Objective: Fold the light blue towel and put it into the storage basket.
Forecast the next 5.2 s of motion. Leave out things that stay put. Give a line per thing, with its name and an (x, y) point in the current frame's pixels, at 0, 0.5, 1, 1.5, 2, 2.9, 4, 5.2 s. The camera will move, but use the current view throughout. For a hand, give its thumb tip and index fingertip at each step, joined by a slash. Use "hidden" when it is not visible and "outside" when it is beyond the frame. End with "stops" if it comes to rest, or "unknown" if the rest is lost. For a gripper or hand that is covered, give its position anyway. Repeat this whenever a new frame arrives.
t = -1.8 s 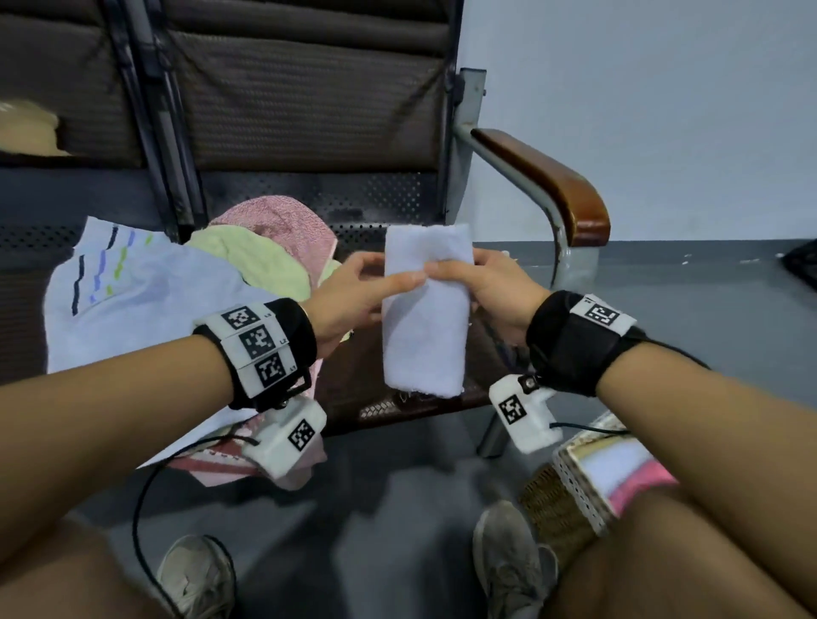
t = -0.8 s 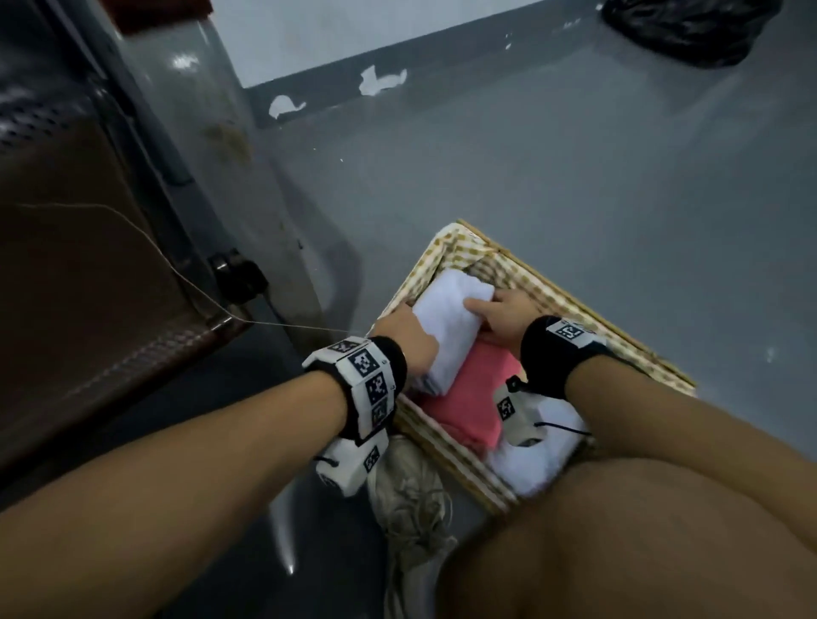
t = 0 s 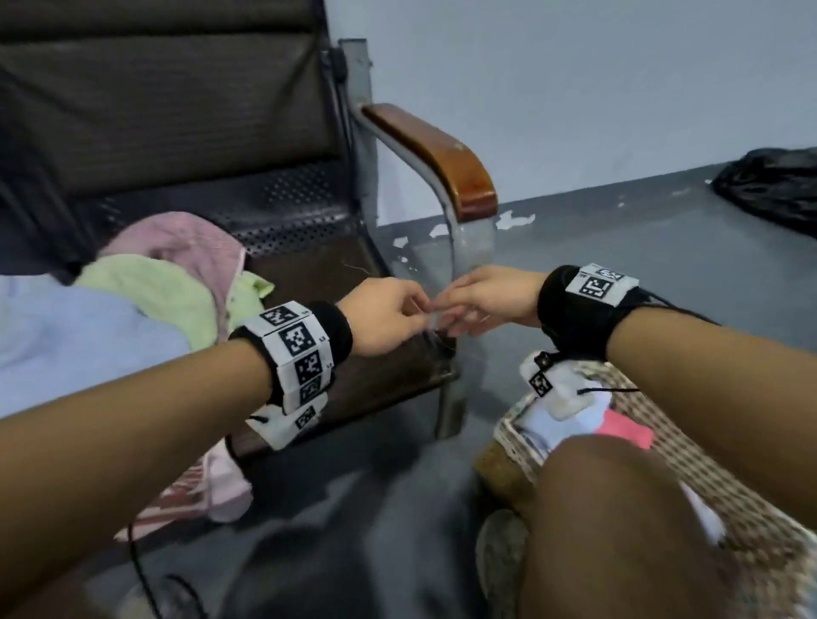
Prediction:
striped light blue towel: (74, 342) (84, 368) (112, 360) (233, 333) (254, 338) (276, 310) (269, 304) (254, 293)
left hand: (428, 321)/(432, 314) (159, 392)/(139, 369) (144, 326)/(141, 360) (161, 343)/(155, 327) (183, 251)/(179, 225) (213, 303)/(185, 297) (181, 236)/(192, 222) (111, 238)/(120, 232)
right hand: (435, 301)/(441, 318) (179, 344)/(183, 345) (136, 317)/(160, 339) (205, 241)/(174, 244) (216, 296)/(214, 303) (256, 245)/(243, 245) (247, 258)/(255, 283) (289, 260)/(325, 262)

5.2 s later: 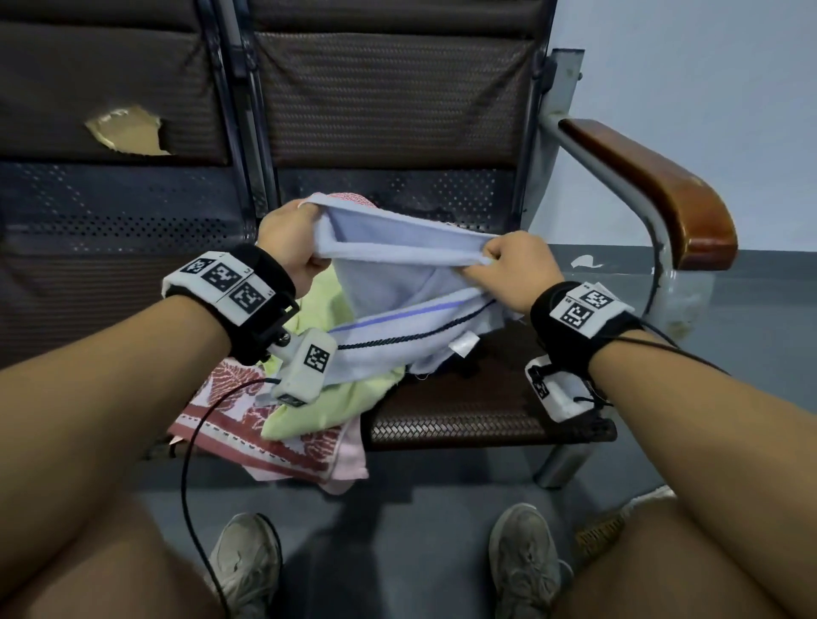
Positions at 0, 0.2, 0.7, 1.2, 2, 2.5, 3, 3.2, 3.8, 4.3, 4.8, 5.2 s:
striped light blue towel: (396, 283) (392, 302) (388, 307) (382, 309) (393, 282) (417, 221) (426, 246) (455, 250) (493, 168) (469, 350) (459, 338) (456, 347)
left hand: (321, 211)/(332, 207) (320, 226)/(330, 218) (286, 262)/(306, 246) (304, 261)/(304, 260) (289, 172)/(295, 197) (271, 14)/(274, 99) (425, 95)/(450, 115) (408, 147)/(451, 116) (443, 47)/(436, 44) (410, 353)/(413, 365) (405, 295)/(407, 302) (422, 317)/(418, 310)
right hand: (463, 265)/(502, 277) (469, 303)/(492, 314) (453, 293)/(486, 307) (465, 276)/(489, 297) (529, 246)/(506, 252) (532, 87)/(521, 142) (481, 126)/(469, 107) (499, 145)/(468, 157) (569, 47)/(578, 81) (509, 363)/(524, 378) (502, 305)/(503, 311) (473, 309)/(469, 305)

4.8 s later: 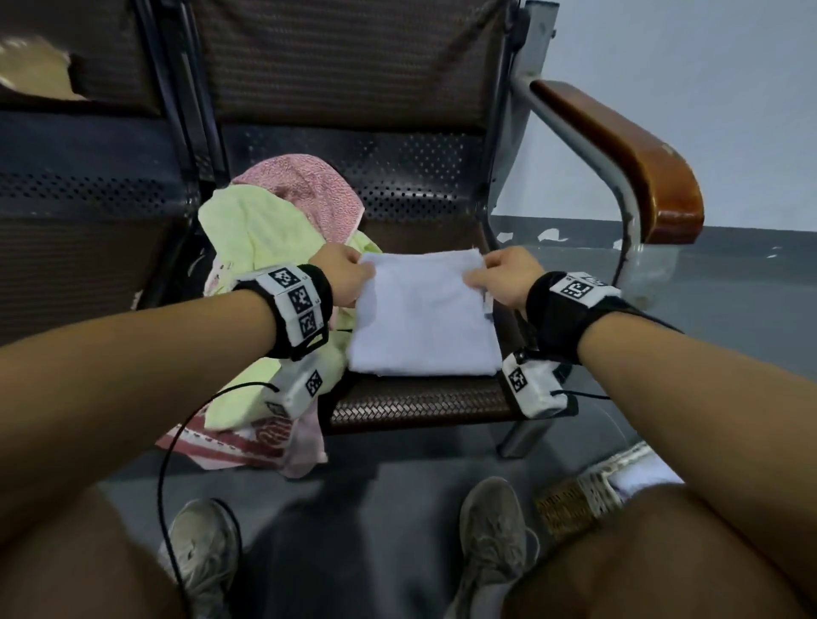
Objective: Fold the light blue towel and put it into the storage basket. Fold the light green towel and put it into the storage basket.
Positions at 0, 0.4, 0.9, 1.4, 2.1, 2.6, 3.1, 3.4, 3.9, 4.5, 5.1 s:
striped light blue towel: (424, 314) (418, 320) (419, 312) (430, 319) (441, 309) (528, 316) outside (762, 577) (755, 579) (780, 601) hidden
light green towel: (262, 255) (262, 255) (262, 255) (262, 255) (262, 255) (262, 255) (262, 255) (262, 255) (262, 255) (262, 255) (265, 306)
left hand: (366, 267)/(369, 275) (384, 292)/(380, 284) (372, 327)/(366, 335) (371, 292)/(366, 309) (422, 278)/(407, 264) (529, 318)/(513, 284) (750, 515)/(723, 502) (714, 568)/(694, 561) (711, 564)/(682, 549) (516, 319)/(522, 322) (265, 307)/(260, 306)
right hand: (469, 279)/(470, 285) (439, 282)/(435, 279) (474, 325)/(462, 327) (470, 299)/(471, 298) (455, 288)/(465, 243) (539, 261)/(526, 261) outside/(816, 500) (769, 559)/(764, 559) (756, 549)/(754, 563) (510, 335)/(503, 333) (315, 318)/(323, 319)

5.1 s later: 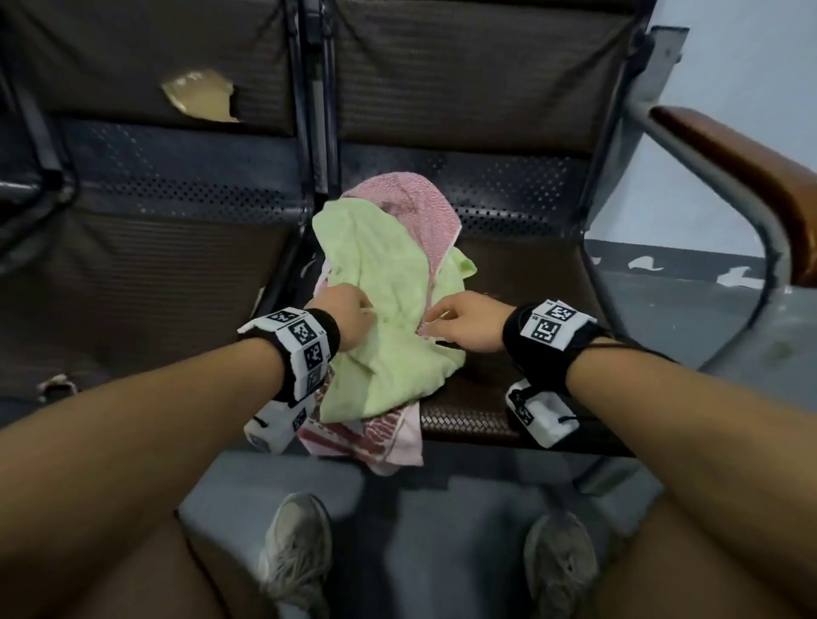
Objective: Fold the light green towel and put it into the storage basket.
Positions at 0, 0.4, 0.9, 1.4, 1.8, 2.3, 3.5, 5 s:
light green towel: (383, 313) (408, 302) (479, 316) (505, 308) (498, 305) (503, 307) (470, 279) (469, 297)
left hand: (377, 313)/(369, 311) (384, 276)/(413, 235) (447, 259)/(446, 267) (487, 282)/(459, 229) (465, 244)/(458, 272) (484, 261)/(474, 272) (465, 204)/(485, 190) (358, 232)/(361, 232)
right hand: (422, 328)/(426, 329) (440, 291)/(413, 268) (537, 294)/(534, 267) (503, 261)/(486, 273) (495, 268)/(528, 240) (541, 231)/(518, 248) (509, 321)/(487, 325) (562, 287)/(566, 303)

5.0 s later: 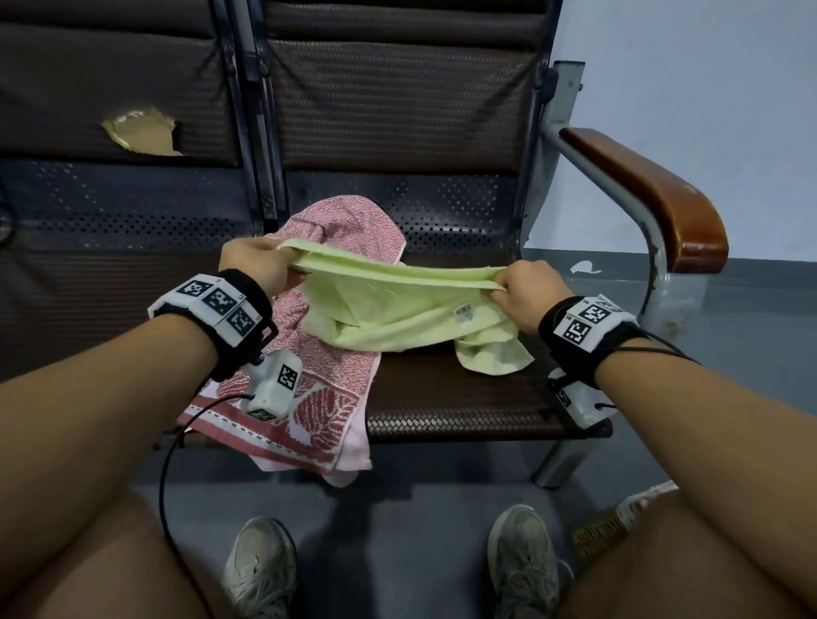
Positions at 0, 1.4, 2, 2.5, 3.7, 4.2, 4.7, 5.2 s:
light green towel: (402, 304) (427, 251) (449, 254) (461, 284) (457, 355) (445, 331) (442, 333) (454, 341)
left hand: (296, 251)/(299, 251) (300, 123)/(295, 132) (469, 101)/(466, 153) (423, 166)/(449, 156) (399, 359)/(411, 355) (393, 298)/(395, 292) (405, 377)/(409, 336) (404, 317)/(402, 322)
right hand: (488, 290)/(494, 304) (559, 119)/(573, 171) (479, 98)/(468, 140) (493, 160)/(450, 149) (510, 361)/(504, 371) (487, 293)/(486, 298) (471, 374)/(471, 338) (496, 317)/(498, 331)

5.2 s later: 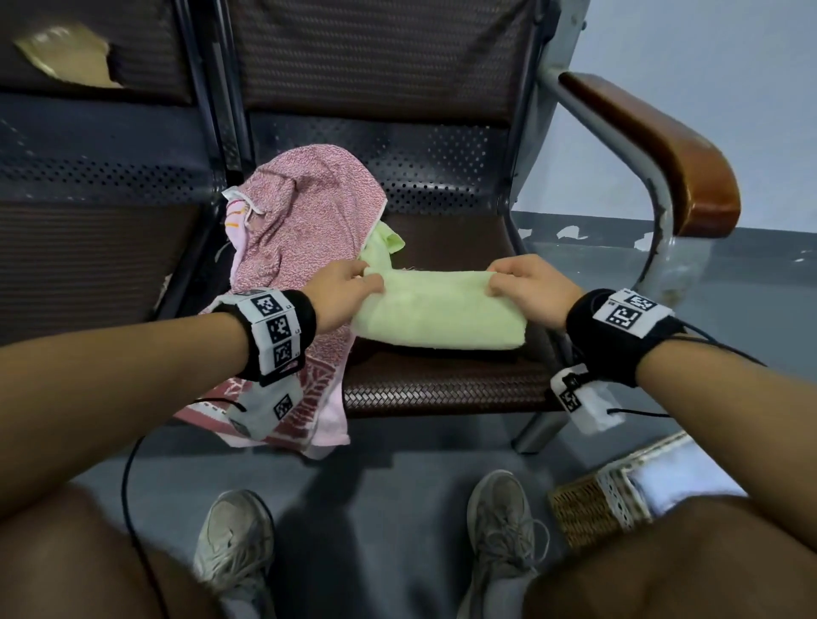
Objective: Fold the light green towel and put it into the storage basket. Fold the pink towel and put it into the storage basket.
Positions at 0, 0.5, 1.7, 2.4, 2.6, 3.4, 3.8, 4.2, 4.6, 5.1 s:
light green towel: (439, 309) (437, 319) (774, 502) outside outside hidden hidden hidden hidden hidden
pink patterned towel: (304, 262) (304, 262) (304, 262) (304, 262) (304, 262) (304, 262) (294, 272) (310, 247) (359, 286) (382, 259)
left hand: (385, 281)/(383, 287) (394, 282)/(372, 310) (775, 501)/(749, 477) outside outside (387, 290)/(387, 289) (314, 329)/(305, 331) (341, 232)/(345, 250) (394, 266)/(390, 242) (352, 221)/(370, 181)
right hand: (485, 283)/(487, 299) (475, 301)/(478, 311) outside outside outside (402, 289)/(397, 294) (344, 318)/(341, 313) (374, 278)/(365, 264) (373, 239)/(386, 228) (476, 224)/(456, 214)

